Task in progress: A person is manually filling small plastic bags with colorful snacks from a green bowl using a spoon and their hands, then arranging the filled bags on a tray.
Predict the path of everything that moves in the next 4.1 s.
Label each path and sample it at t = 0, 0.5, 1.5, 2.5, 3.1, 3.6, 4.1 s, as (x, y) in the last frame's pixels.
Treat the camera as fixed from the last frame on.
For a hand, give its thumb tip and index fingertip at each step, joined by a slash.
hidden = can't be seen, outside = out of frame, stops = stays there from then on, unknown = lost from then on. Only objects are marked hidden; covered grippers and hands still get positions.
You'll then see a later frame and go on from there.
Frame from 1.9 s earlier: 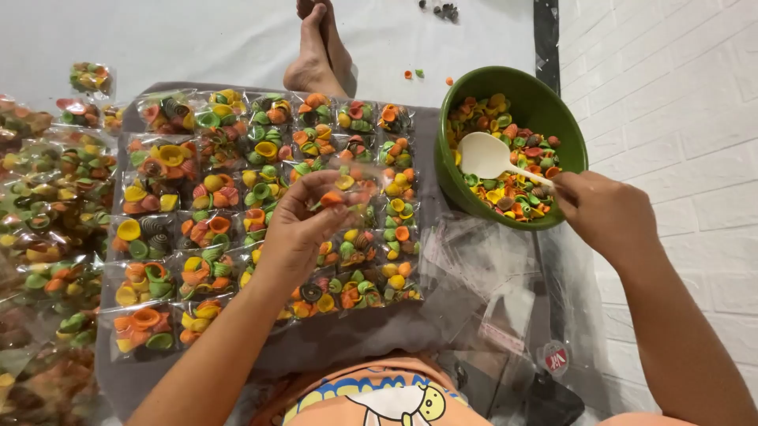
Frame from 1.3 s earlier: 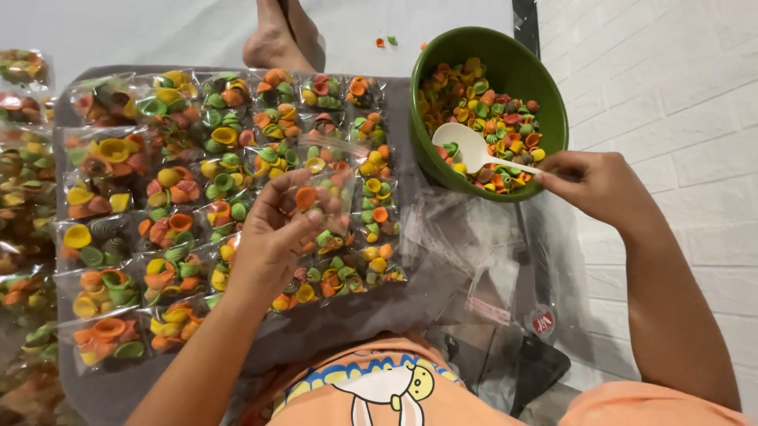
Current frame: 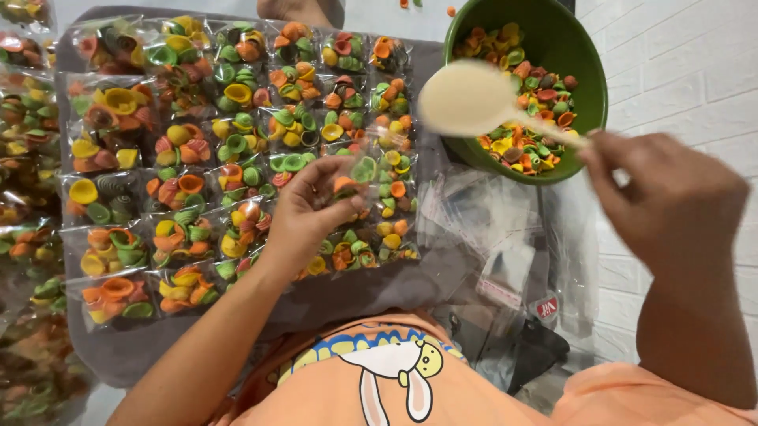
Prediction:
white plastic spoon: (512, 112) (510, 94) (536, 113) (445, 123) (563, 80) (508, 119) (533, 110)
small clear bag with colorful snacks: (359, 178) (340, 166) (341, 166) (355, 166) (339, 154) (338, 159) (340, 163)
left hand: (358, 205)/(352, 164) (335, 188)/(334, 150) (330, 177)/(336, 150) (340, 182)/(344, 154) (329, 176)/(330, 134) (325, 167)/(327, 139) (310, 163)/(336, 133)
right hand: (598, 143)/(603, 138) (556, 123)/(566, 128) (593, 145)/(596, 141) (537, 141)/(547, 141) (620, 105)/(632, 109) (560, 143)/(574, 136) (588, 143)/(593, 139)

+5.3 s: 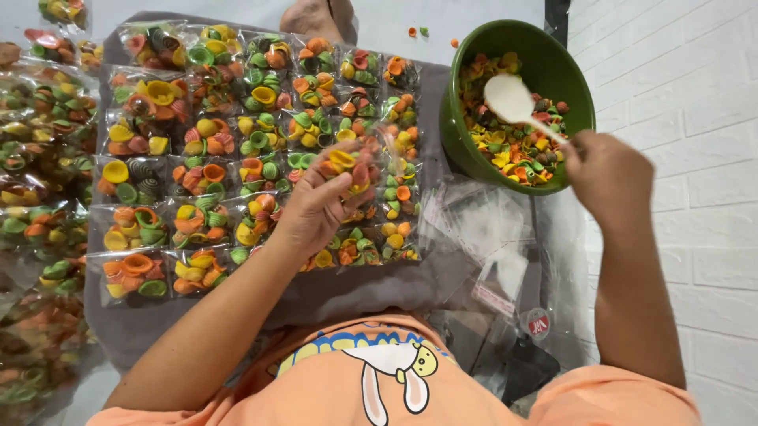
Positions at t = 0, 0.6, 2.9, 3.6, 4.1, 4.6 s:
white plastic spoon: (528, 118) (518, 140) stops
right hand: (569, 146)/(578, 149) (617, 161)/(653, 126) unknown

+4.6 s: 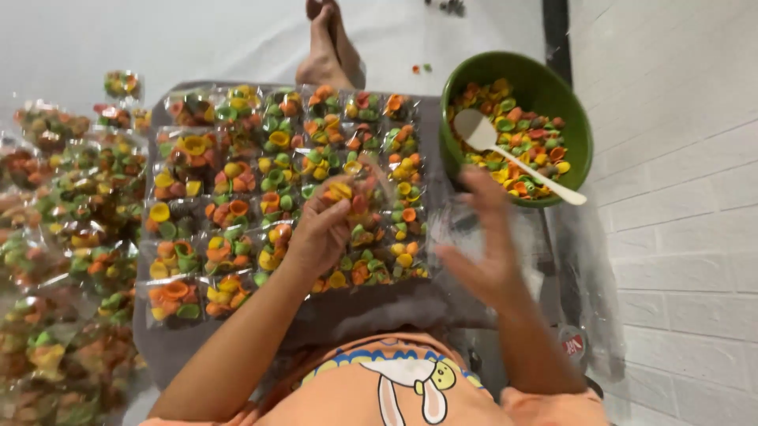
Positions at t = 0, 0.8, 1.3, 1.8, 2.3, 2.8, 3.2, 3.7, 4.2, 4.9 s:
small clear bag with colorful snacks: (353, 193) (379, 203) (381, 210) (385, 208) (389, 206) (390, 220) (387, 226) (390, 226) (405, 218) (360, 182)
left hand: (346, 199)/(350, 175) (381, 225)/(367, 182) (369, 207)/(367, 203) (366, 202)/(376, 199) (362, 206)/(368, 193) (363, 211)/(376, 203) (362, 212)/(372, 207) (366, 221)/(360, 232) (383, 233)/(376, 224) (360, 222)/(351, 194)
right hand: (438, 251)/(481, 177) (391, 199)/(391, 198) (381, 207)/(378, 203) (384, 211)/(385, 199) (384, 205)/(382, 198) (390, 211)/(389, 207) (389, 216)/(387, 209) (396, 210)/(383, 223) (412, 196)/(400, 205) (428, 198)/(421, 186)

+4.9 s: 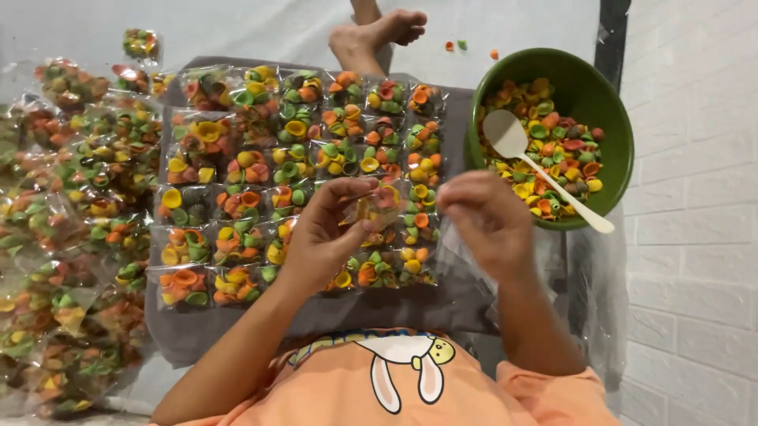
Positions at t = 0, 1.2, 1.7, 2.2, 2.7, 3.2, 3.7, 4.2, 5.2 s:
small clear bag with colorful snacks: (377, 206) (380, 195) (382, 223) (342, 146) (309, 94) (317, 114) stops
left hand: (373, 222)/(367, 191) (367, 236)/(373, 195) (379, 237)/(361, 192) (336, 155)/(322, 128) (307, 100)/(295, 78) (456, 294)/(462, 295) (477, 300)/(501, 305) (409, 296)/(443, 292) (428, 283)/(440, 253)
right hand: (448, 207)/(443, 194) (382, 220)/(391, 188) (398, 235)/(389, 216) (397, 234)/(394, 198) (410, 227)/(404, 199) (456, 275)/(441, 247) (563, 377)/(550, 335) (488, 267)/(507, 236) (534, 251)/(530, 248)

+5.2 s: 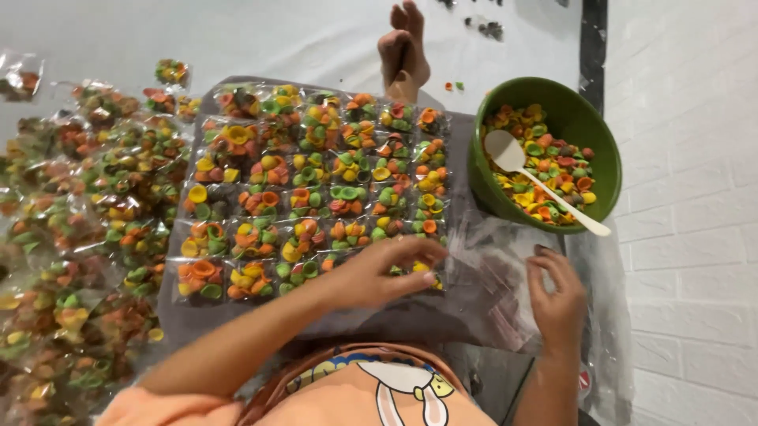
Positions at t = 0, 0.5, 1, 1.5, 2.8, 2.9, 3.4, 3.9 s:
small empty clear plastic bag: (512, 270) (465, 258) (422, 236) (423, 225) (417, 220) stops
left hand: (432, 282)/(442, 256) (442, 287)/(447, 218) (418, 237)/(418, 195) (425, 214)/(418, 205) (398, 211)/(399, 168) (394, 208)/(396, 167) (412, 227)/(395, 167) (414, 235)/(410, 185)
right hand: (531, 264)/(527, 261) (503, 260)/(501, 256) (448, 244)/(437, 245) (431, 250)/(439, 211) (455, 228)/(448, 212) (445, 232)/(440, 212) (406, 243)/(421, 212) (415, 239)/(418, 222)

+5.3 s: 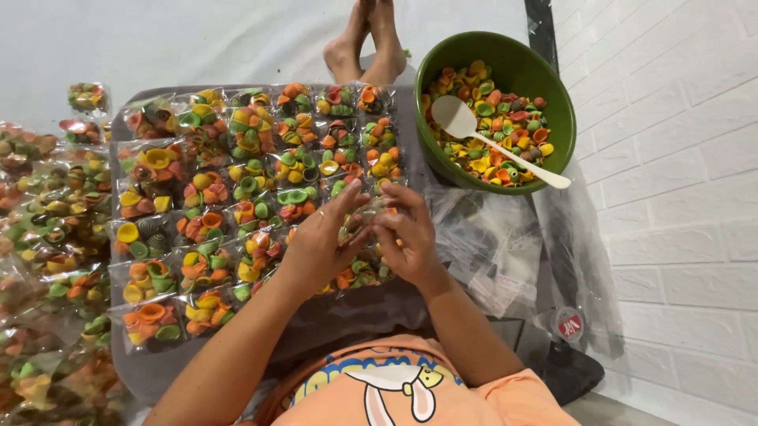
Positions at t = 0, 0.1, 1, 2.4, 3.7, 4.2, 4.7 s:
white plastic spoon: (488, 142) (488, 142) (488, 142) (488, 142) (488, 142) (486, 136) (564, 103)
small empty clear plastic bag: (371, 213) (372, 212) (369, 218) (368, 209) (349, 215) (343, 210) (344, 209)
left hand: (365, 227)/(355, 181) (360, 222)/(359, 183) (349, 210)/(352, 202) (360, 212)/(359, 201) (326, 206)/(349, 190) (309, 204)/(346, 195) (312, 205)/(350, 195)
right hand: (375, 226)/(370, 221) (376, 223)/(371, 218) (373, 216)/(365, 212) (372, 213)/(362, 214) (391, 253)/(390, 210) (511, 156)/(512, 152) (587, 107)/(590, 119)

